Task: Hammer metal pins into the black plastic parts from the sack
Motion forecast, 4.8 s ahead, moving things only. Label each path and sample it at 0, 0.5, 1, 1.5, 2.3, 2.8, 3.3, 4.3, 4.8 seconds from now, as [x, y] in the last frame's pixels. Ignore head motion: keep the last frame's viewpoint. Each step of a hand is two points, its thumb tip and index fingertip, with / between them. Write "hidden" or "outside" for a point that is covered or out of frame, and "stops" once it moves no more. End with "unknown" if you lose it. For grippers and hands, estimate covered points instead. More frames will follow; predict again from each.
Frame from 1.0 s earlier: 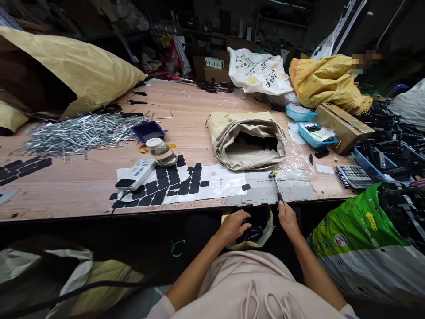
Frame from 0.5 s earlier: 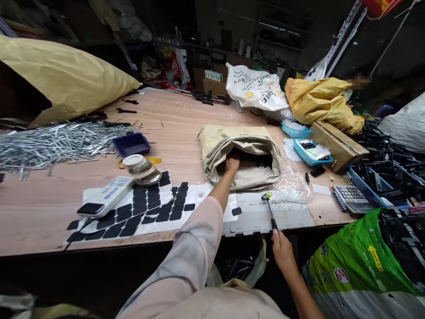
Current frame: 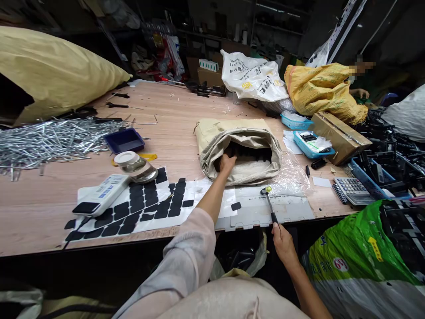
small hammer with yellow head and black grip: [271, 207] [273, 207] [267, 205] [259, 208] [272, 209] [269, 208] [269, 208] [266, 205] [270, 204]
left hand: [238, 155]/[235, 157] [248, 193]/[248, 190] [249, 195]/[249, 193] [249, 195]/[250, 192] [247, 248]/[247, 244] unknown
right hand: [275, 223]/[272, 234] [276, 224]/[273, 233] [270, 224]/[267, 231] [263, 225]/[261, 233] [274, 225]/[269, 234] [272, 226]/[268, 235] [272, 226]/[269, 236] [270, 222]/[267, 231] [274, 223]/[270, 230]

